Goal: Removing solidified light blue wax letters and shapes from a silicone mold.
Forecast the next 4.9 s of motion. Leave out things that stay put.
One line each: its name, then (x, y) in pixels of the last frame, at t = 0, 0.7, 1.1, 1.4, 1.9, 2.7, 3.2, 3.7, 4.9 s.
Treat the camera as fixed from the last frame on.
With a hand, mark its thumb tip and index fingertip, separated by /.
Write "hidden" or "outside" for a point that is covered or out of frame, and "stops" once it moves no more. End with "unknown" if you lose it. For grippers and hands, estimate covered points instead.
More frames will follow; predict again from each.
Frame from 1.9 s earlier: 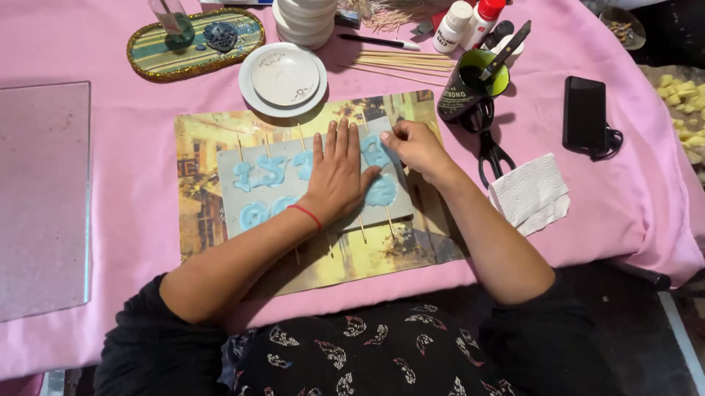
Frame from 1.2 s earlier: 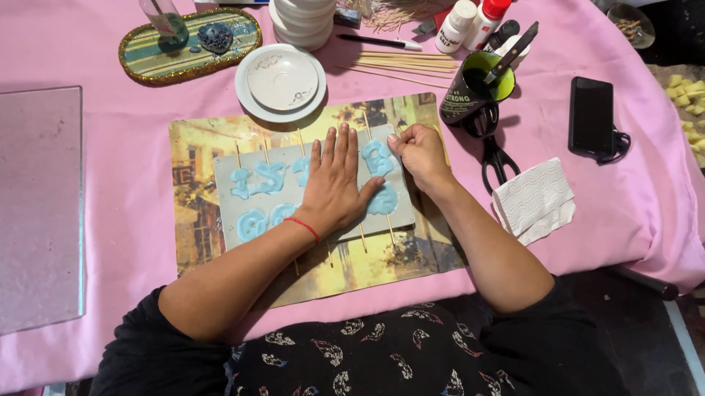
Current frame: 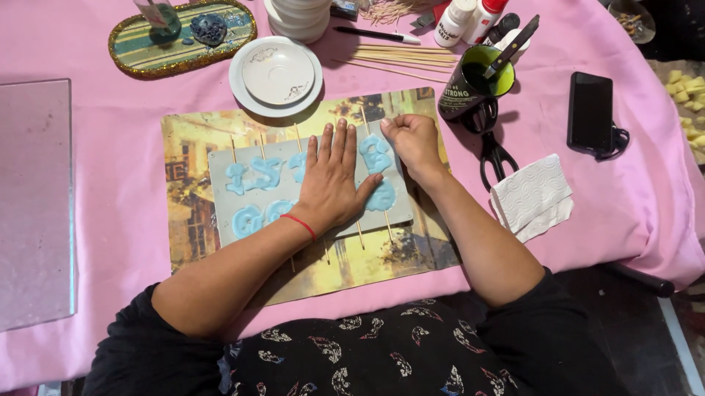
left hand: (383, 176)/(352, 129) (358, 136)/(351, 135) (357, 135)/(349, 136) (355, 136)/(348, 137) (363, 136)/(349, 141) (360, 136)/(353, 140) (359, 136)/(353, 137) (359, 136)/(351, 138) (360, 138)/(349, 145)
right hand: (383, 120)/(385, 126) (385, 133)/(387, 137) (391, 168)/(393, 159) (392, 173)/(395, 165) (389, 161)/(391, 155) (382, 143)/(391, 142) (375, 151)/(384, 139) (409, 125)/(407, 120) (386, 140)/(388, 143)

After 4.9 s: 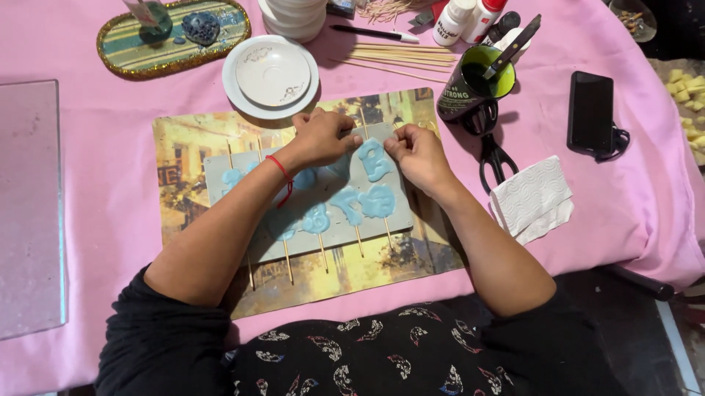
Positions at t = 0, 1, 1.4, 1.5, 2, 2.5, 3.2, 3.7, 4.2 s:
left hand: (359, 139)/(349, 145) (363, 173)/(348, 141) (363, 173)/(348, 142) (362, 173)/(347, 142) (365, 173)/(349, 143) (363, 142)/(352, 146) (360, 140)/(349, 146) (360, 138)/(352, 143) (369, 138)/(363, 133)
right hand: (386, 140)/(388, 143) (384, 151)/(389, 153) (388, 149)/(393, 155) (388, 152)/(394, 157) (389, 151)/(393, 154) (387, 132)/(388, 135) (385, 132)/(383, 134) (383, 130)/(382, 131) (388, 138)/(392, 139)

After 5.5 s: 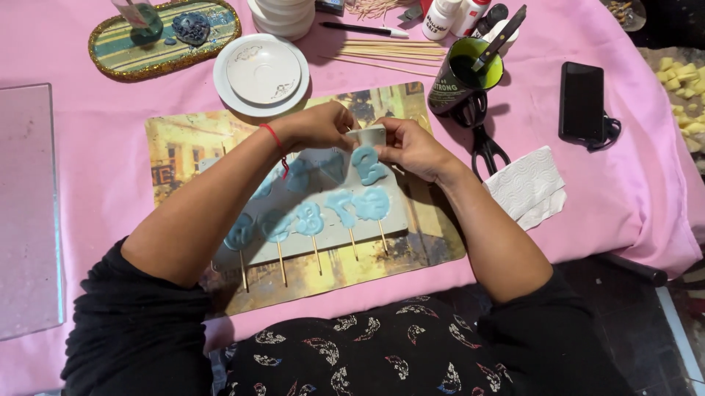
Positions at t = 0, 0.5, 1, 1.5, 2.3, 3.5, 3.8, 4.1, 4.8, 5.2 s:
grey silicone mold: (305, 196) (304, 195) (307, 194) (308, 196) (311, 196) (304, 184) stops
light blue wax numeral piece: (369, 166) (369, 166) (373, 168) (372, 170) (373, 172) (371, 150) (365, 148) stops
thin light blue wax scrap: hidden hidden hidden hidden hidden hidden hidden (381, 156) (369, 165) (371, 163)
left hand: (356, 149)/(356, 143) (345, 126)/(336, 116) (370, 166)/(358, 144) (370, 166)/(360, 144) (371, 172)/(363, 150) (387, 172)/(359, 118) (386, 178)/(349, 114) (388, 177)/(358, 110) (386, 175)/(360, 115) (385, 172)/(368, 114)
right hand: (367, 152)/(363, 135) (370, 147)/(366, 131) (369, 154)/(369, 137) (372, 157)/(373, 142) (370, 157)/(369, 142) (377, 129)/(378, 123) (380, 159)/(370, 130) (382, 170)/(381, 146) (376, 167)/(373, 146) (377, 167)/(376, 148)

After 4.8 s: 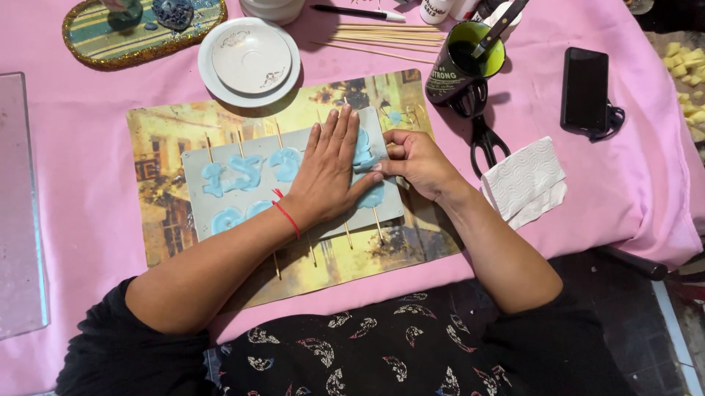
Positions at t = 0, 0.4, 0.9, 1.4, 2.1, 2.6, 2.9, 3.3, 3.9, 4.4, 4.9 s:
thin light blue wax scrap: (366, 166) (368, 164) (370, 161) (372, 161) (374, 160) (373, 159) (369, 160) (367, 160) (365, 164) (402, 125) (398, 122)
left hand: (383, 177)/(356, 114) (382, 175)/(365, 114) (379, 172)/(360, 116) (376, 168)/(378, 145) (375, 174)/(372, 153) (373, 177)/(373, 151) (368, 176)/(369, 152) (365, 175)/(369, 153) (363, 169)/(362, 157) (397, 126)/(398, 121) (383, 111)/(384, 110)

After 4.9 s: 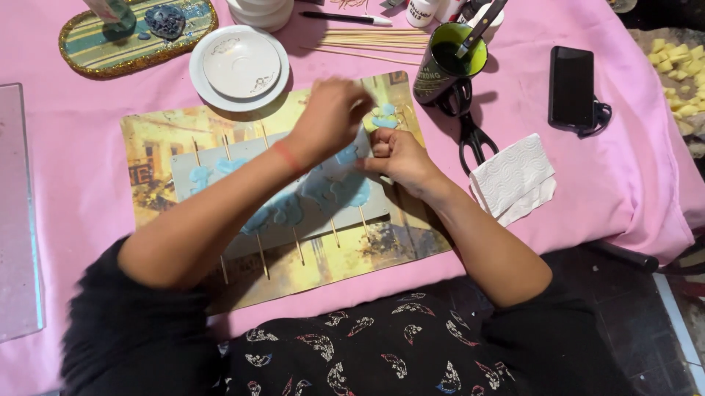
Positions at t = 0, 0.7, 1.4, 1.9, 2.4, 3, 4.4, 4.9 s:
left hand: (370, 111)/(371, 110) (355, 169)/(352, 130) (353, 160)/(347, 126) (353, 160)/(348, 126) (355, 157)/(352, 127) (355, 154)/(354, 129) (353, 156)/(351, 127) (350, 155)/(348, 128)
right hand: (356, 166)/(369, 152) (352, 165)/(355, 139) (347, 154)/(353, 142) (346, 149)/(345, 145) (352, 153)/(344, 142) (348, 151)/(341, 140) (342, 143)/(342, 133) (339, 147)/(344, 138)

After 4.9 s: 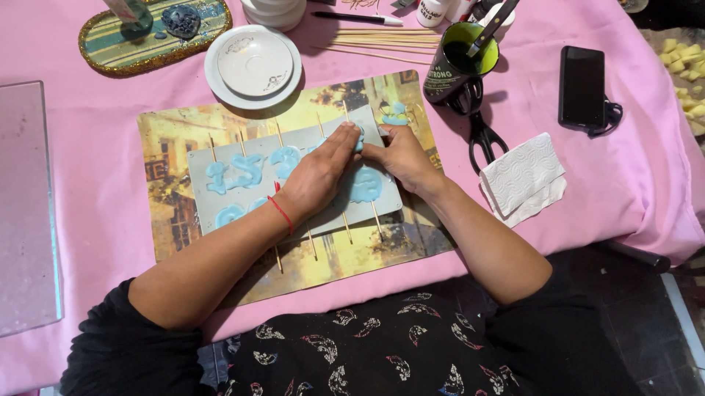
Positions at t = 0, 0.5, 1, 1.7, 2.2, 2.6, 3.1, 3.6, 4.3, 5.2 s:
light blue wax numeral piece: (359, 145) (358, 146) (360, 147) (360, 146) (364, 149) (366, 152) (362, 149) (334, 134) (319, 127) (332, 103)
left hand: (360, 157)/(358, 129) (363, 160)/(359, 128) (364, 158)/(361, 130) (362, 155)/(359, 128) (366, 158)/(364, 133) (367, 161)/(366, 137) (366, 158)/(362, 129) (344, 138)/(341, 110) (329, 122)/(333, 114) (324, 84)/(345, 86)
right hand: (349, 149)/(354, 139) (346, 145)/(351, 143) (354, 145)/(353, 142) (355, 143)/(355, 137) (355, 142)/(354, 135) (355, 144)/(354, 137) (352, 143)/(354, 133) (355, 144)/(357, 140) (366, 148)/(365, 146) (366, 154)/(362, 151)

